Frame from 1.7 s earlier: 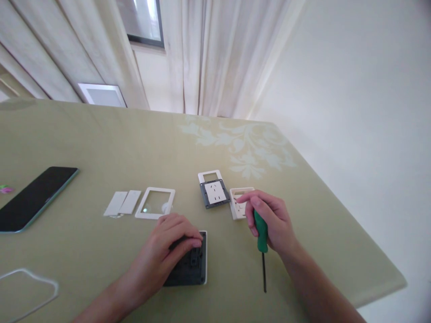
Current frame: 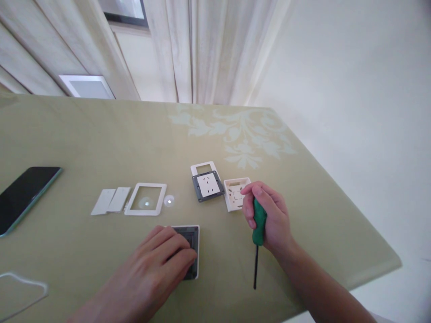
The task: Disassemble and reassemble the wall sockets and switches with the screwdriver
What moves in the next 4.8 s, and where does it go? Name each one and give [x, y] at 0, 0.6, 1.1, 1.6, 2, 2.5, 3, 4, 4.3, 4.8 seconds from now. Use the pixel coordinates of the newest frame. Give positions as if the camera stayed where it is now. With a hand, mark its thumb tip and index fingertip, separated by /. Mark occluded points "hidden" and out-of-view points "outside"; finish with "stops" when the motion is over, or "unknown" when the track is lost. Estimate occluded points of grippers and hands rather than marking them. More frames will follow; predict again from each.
green-handled screwdriver: [259, 233] [262, 241] [266, 246] [267, 248] [266, 246] [266, 246] [266, 245] [256, 227] stops
dark grey switch module in white back box: [184, 250] [186, 252] [184, 252] [182, 253] [182, 256] [178, 256] [175, 258] [173, 252] [172, 257] [177, 255]
left hand: [192, 261]/[196, 265] [191, 239]/[189, 249] [192, 238]/[184, 243] [189, 239]/[187, 245] [190, 244]/[188, 253] [189, 240]/[194, 235] [189, 239]/[195, 228] [169, 265]/[181, 221] [169, 271]/[182, 224] [177, 269]/[186, 224]

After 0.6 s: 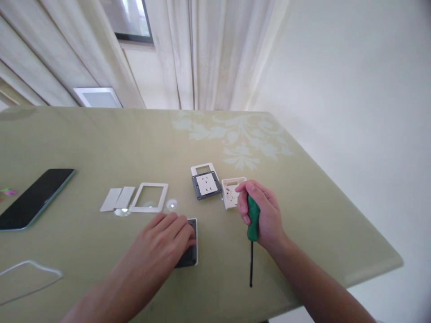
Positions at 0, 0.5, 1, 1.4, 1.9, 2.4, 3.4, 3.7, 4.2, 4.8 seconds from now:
green-handled screwdriver: [253, 231] [256, 236] [257, 237] [256, 236] [256, 236] [257, 235] [249, 221] [249, 221] [247, 222] [243, 213]
dark grey switch module in white back box: [185, 245] [184, 247] [182, 248] [181, 249] [177, 249] [175, 250] [172, 243] [171, 247] [176, 244] [191, 236]
left hand: [189, 233]/[188, 243] [191, 234]/[184, 239] [188, 235]/[187, 240] [189, 238]/[187, 246] [188, 234]/[193, 230] [188, 233]/[194, 224] [168, 253]/[180, 216] [168, 256]/[182, 219] [176, 256]/[185, 219] [184, 257]/[194, 212]
right hand: [247, 182]/[237, 193] [250, 183]/[239, 193] [250, 183]/[239, 193] [250, 183]/[239, 193] [250, 183]/[239, 192] [251, 182]/[239, 191] [247, 177]/[243, 187] [246, 177]/[242, 188] [245, 177]/[242, 189] [267, 163]/[268, 198]

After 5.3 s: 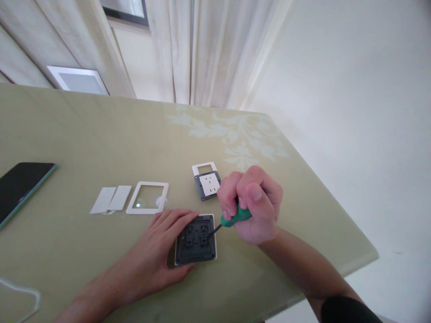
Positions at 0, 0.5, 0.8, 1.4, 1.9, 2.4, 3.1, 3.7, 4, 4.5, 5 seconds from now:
green-handled screwdriver: [232, 219] [235, 217] [228, 218] [226, 218] [234, 214] [242, 256] [237, 234] [236, 259] [235, 251] [236, 242] [224, 221]
dark grey switch module in white back box: [196, 240] [196, 240] [196, 240] [196, 240] [196, 239] [195, 239] [195, 237] [196, 237] [195, 237] [200, 237] [183, 238]
left hand: [186, 255]/[201, 218] [185, 253]/[201, 215] [186, 254]/[201, 216] [186, 255]/[200, 216] [185, 255]/[200, 215] [185, 253]/[200, 215] [186, 252]/[200, 214] [185, 252]/[199, 214] [185, 251]/[199, 214] [198, 254]/[206, 212] [175, 232]/[189, 199]
right hand: [246, 183]/[246, 212] [260, 195]/[261, 215] [240, 199]/[246, 217] [225, 221]/[211, 213] [226, 218]/[233, 220] [230, 245]/[228, 236] [234, 230]/[231, 215] [244, 243]/[228, 240] [242, 237]/[231, 235] [225, 255]/[229, 246] unknown

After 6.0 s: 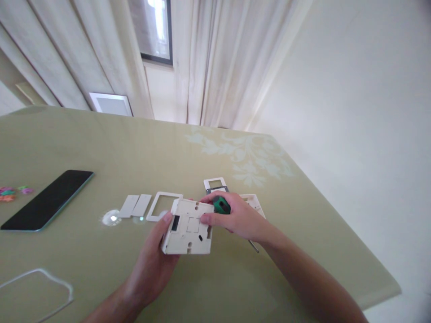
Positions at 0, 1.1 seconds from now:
green-handled screwdriver: [224, 208] [227, 221]
dark grey switch module in white back box: [189, 227] [189, 245]
left hand: [182, 218]/[191, 208] [188, 211]/[188, 211]
right hand: [197, 222]/[201, 207] [209, 233]/[196, 217]

